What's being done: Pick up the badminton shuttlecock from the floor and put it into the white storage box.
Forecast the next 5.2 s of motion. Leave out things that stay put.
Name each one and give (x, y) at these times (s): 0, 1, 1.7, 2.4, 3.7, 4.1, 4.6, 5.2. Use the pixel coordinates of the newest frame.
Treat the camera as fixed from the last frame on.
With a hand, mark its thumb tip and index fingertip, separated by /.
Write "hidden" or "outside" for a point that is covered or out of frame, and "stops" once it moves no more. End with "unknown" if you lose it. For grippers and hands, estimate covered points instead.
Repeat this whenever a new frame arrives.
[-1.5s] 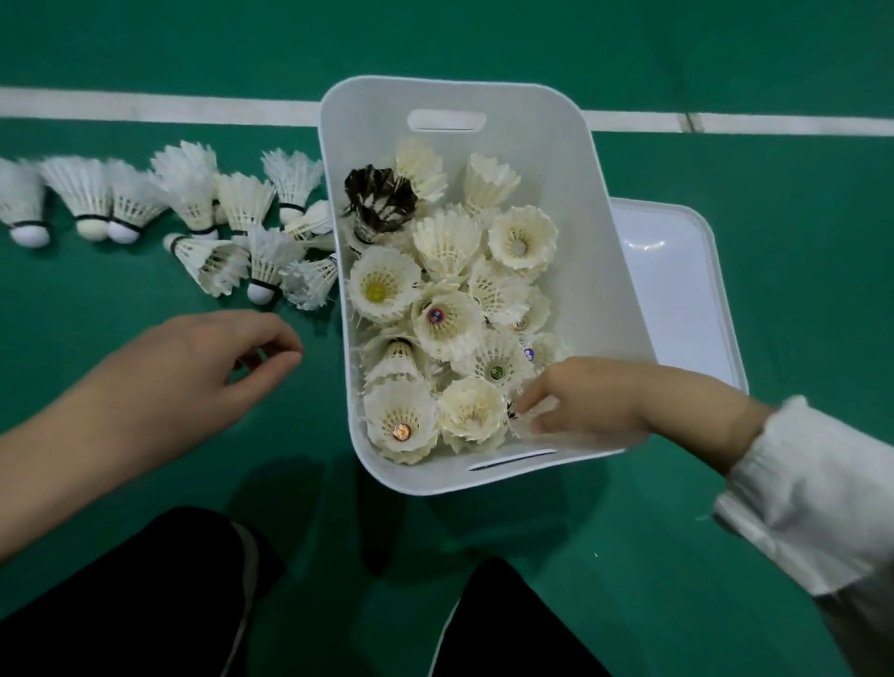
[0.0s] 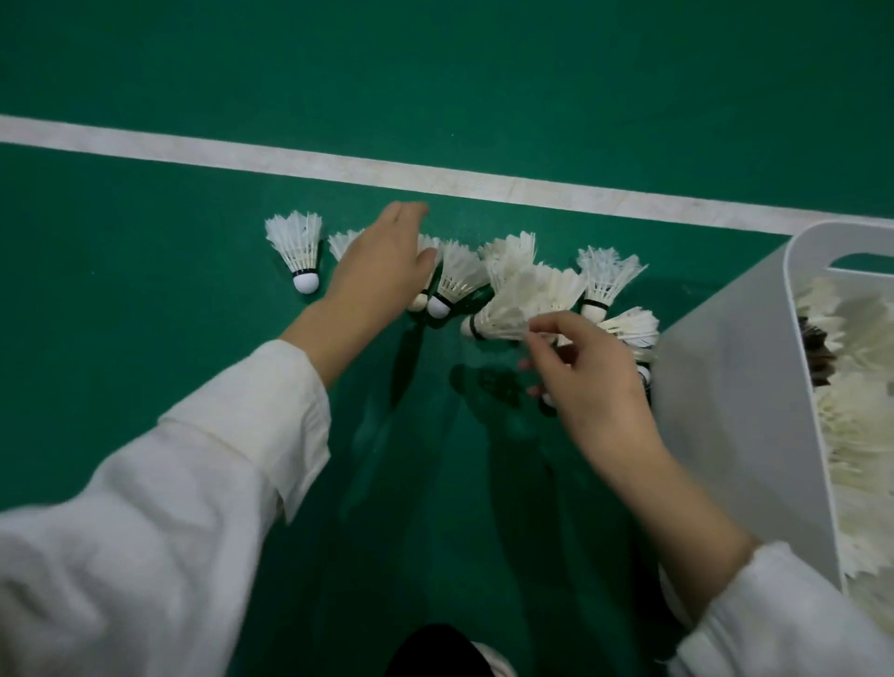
white shuttlecock: (520, 304) (529, 357) outside outside outside stops
white shuttlecock: (455, 276) (468, 272) (700, 366) outside outside outside outside outside
white shuttlecock: (423, 274) (433, 339) (566, 513) outside outside outside outside outside
left hand: (432, 242)/(425, 201) (466, 274)/(468, 239) (705, 390)/(642, 380) outside outside outside outside (737, 522)/(700, 504)
right hand: (528, 330)/(518, 328) (537, 372)/(524, 374) outside outside outside outside/(877, 555) outside outside

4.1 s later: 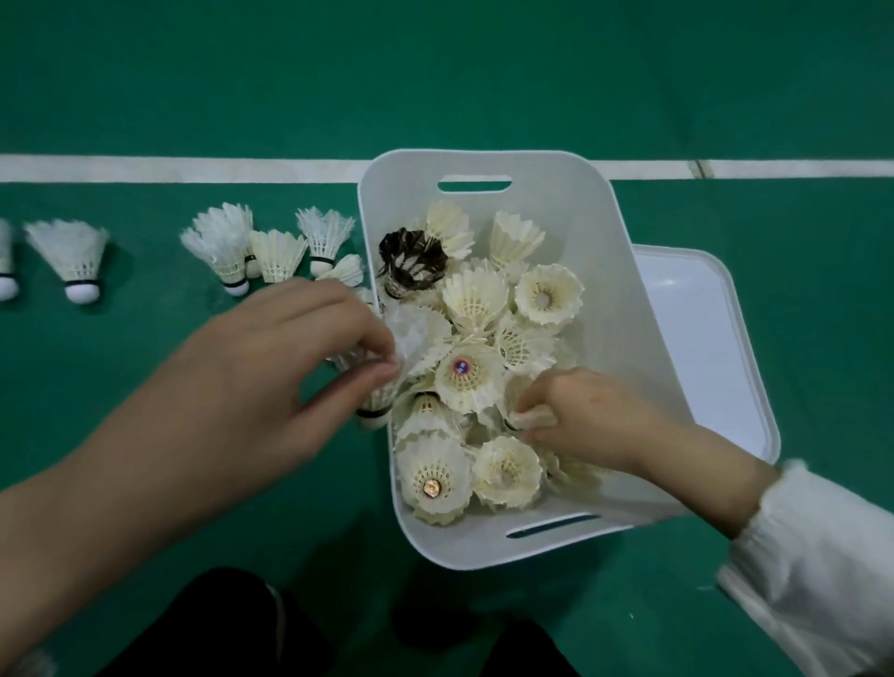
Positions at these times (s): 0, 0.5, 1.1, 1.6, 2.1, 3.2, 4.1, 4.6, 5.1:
white shuttlecock: (395, 356) (460, 310) (599, 375) (571, 388) hidden hidden hidden hidden hidden
white shuttlecock: (299, 312) (299, 312) (299, 312) (299, 312) (299, 312) (225, 317) (220, 343) (190, 311) (551, 343)
white shuttlecock: (71, 258) (71, 258) (71, 258) (71, 258) (71, 258) (71, 258) (81, 253) (120, 304) (243, 264)
white shuttlecock: (219, 251) (219, 251) (219, 251) (219, 251) (219, 251) (74, 299) (68, 319) (53, 427) (97, 444)
left hand: (394, 367)/(386, 366) (436, 345)/(446, 315) (320, 383)/(313, 381) (316, 396)/(311, 396) (246, 352)/(251, 354) (65, 302)/(54, 304) (53, 246)/(35, 212) (102, 317)/(102, 327) (216, 289)/(226, 293)
right hand: (516, 421)/(509, 397) (480, 338)/(487, 325) (619, 379)/(628, 389) (586, 403)/(570, 402) (273, 327)/(273, 317) (223, 318)/(227, 319) (226, 332)/(226, 335) (189, 301)/(201, 308) (566, 335)/(577, 351)

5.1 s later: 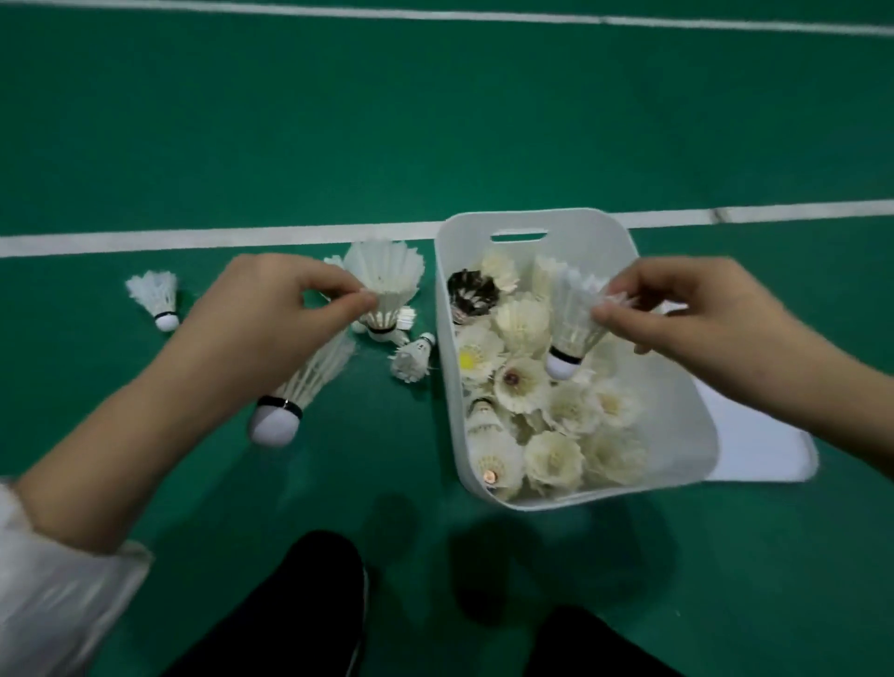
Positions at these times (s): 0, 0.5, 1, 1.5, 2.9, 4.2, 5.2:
white shuttlecock: (576, 321) (552, 428) (550, 453) stops
white shuttlecock: (383, 283) (448, 341) (487, 322) (512, 356) (495, 445) stops
white shuttlecock: (300, 388) (314, 448) (399, 405) (399, 357) (530, 345) hidden hidden
white shuttlecock: (413, 359) (413, 359) (413, 359) (413, 359) (413, 359) (348, 341) (386, 356)
white shuttlecock: (401, 316) (401, 316) (401, 316) (401, 316) (401, 316) (401, 316) (339, 352)
left hand: (377, 293)/(375, 299) (439, 359)/(434, 369) (478, 333)/(477, 337) (413, 302)/(414, 291) (392, 314)/(397, 300) (332, 324)/(309, 344) (344, 340)/(326, 339)
right hand: (584, 313)/(592, 326) (558, 457)/(555, 450) (527, 373)/(519, 341) (523, 352)/(520, 356) (541, 359)/(551, 359) (351, 358)/(334, 330) (383, 346)/(382, 345)

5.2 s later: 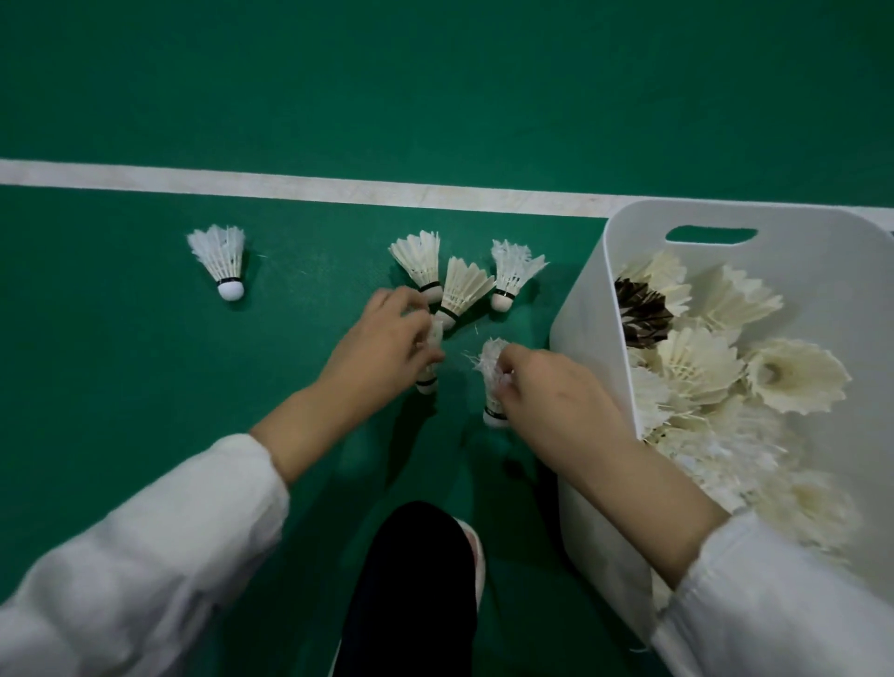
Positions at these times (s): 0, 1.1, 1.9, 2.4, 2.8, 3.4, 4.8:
white shuttlecock: (494, 380) (773, 250) (804, 512) (852, 539) (852, 539) (852, 539) hidden
white shuttlecock: (429, 356) (444, 440) (640, 540) (663, 562) (746, 522) (738, 419) hidden
white shuttlecock: (462, 290) (521, 315) (817, 414) (834, 438) outside (859, 491) hidden
white shuttlecock: (420, 264) (420, 264) (420, 264) (420, 264) (420, 264) (420, 264) (354, 305)
left hand: (443, 351)/(422, 347) (513, 331)/(508, 326) (819, 455)/(781, 446) (844, 506)/(805, 480) outside (782, 481)/(753, 455) (354, 317)/(341, 310)
right hand: (503, 376)/(501, 375) (766, 260)/(779, 263) (801, 522)/(788, 515) (868, 499)/(843, 457) outside (848, 516)/(884, 568) (682, 483)/(662, 461)

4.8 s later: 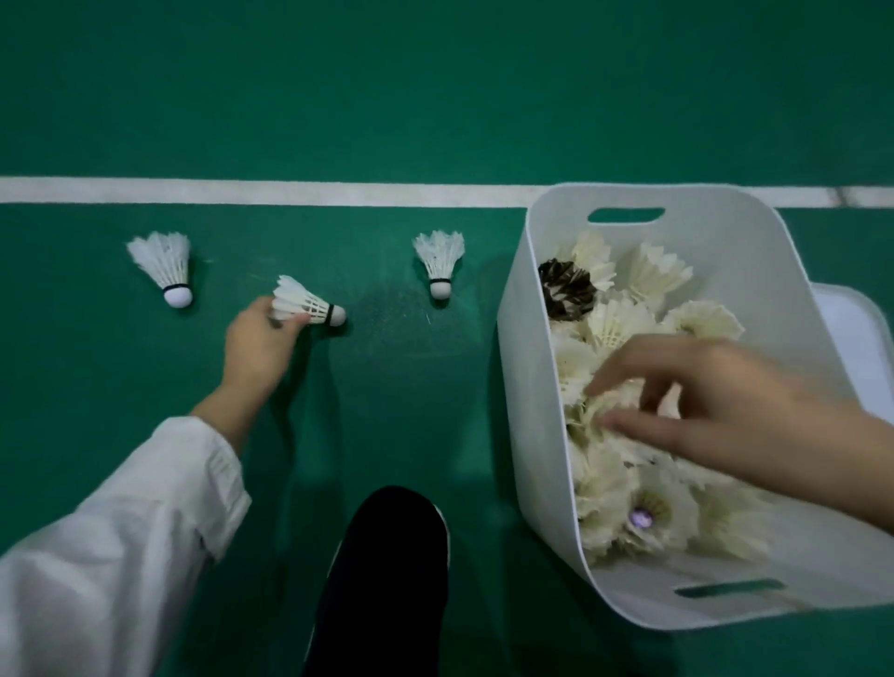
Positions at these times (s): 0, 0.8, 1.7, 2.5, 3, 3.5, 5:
white shuttlecock: (304, 303) (471, 218) (322, 312) (626, 293) (736, 501) (664, 481) (616, 477)
white shuttlecock: (439, 261) (446, 286) (165, 324) (388, 398) (588, 505) (582, 493) (588, 283)
white shuttlecock: (163, 267) (163, 267) (184, 265) (467, 286) (696, 398) (669, 379) (631, 300)
left hand: (304, 313)/(291, 308) (453, 216)/(451, 195) (172, 275)/(142, 229) (468, 289)/(466, 288) (750, 419)/(738, 409) (716, 406)/(698, 398) (581, 328)/(588, 322)
right hand: (590, 422)/(577, 408) (490, 214)/(481, 207) (328, 306)/(325, 313) (651, 279)/(656, 287) (749, 498)/(758, 515) (677, 513)/(677, 516) (631, 301)/(618, 305)

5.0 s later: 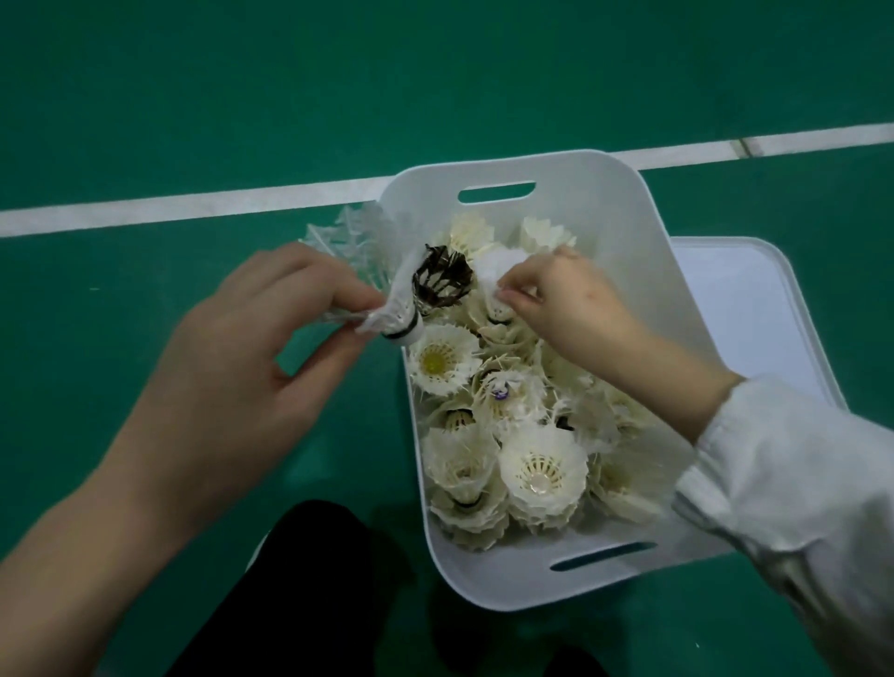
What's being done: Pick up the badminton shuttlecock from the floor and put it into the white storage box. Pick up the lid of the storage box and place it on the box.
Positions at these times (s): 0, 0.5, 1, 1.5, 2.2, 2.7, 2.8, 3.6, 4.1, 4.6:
white storage box lid: (754, 314) (754, 314) (754, 314) (754, 314) (780, 365) outside outside (629, 353) (583, 402) (560, 405)
white shuttlecock: (374, 272) (425, 322) (447, 346) (422, 343) hidden hidden hidden hidden hidden hidden
left hand: (372, 320)/(380, 313) (425, 347)/(425, 333) (431, 361)/(385, 398) (366, 341)/(335, 387) (716, 291)/(680, 285) (711, 203)/(683, 188) (678, 136)/(627, 127) (377, 327)/(337, 379) (391, 358)/(351, 394) (382, 371)/(353, 407)
right hand: (497, 280)/(492, 286) (443, 353)/(414, 288) (463, 356)/(449, 354) (528, 309)/(514, 263) (677, 419)/(672, 404) (863, 212)/(869, 181) outside (757, 322)/(753, 278) (697, 388)/(686, 367) (683, 389)/(668, 362)

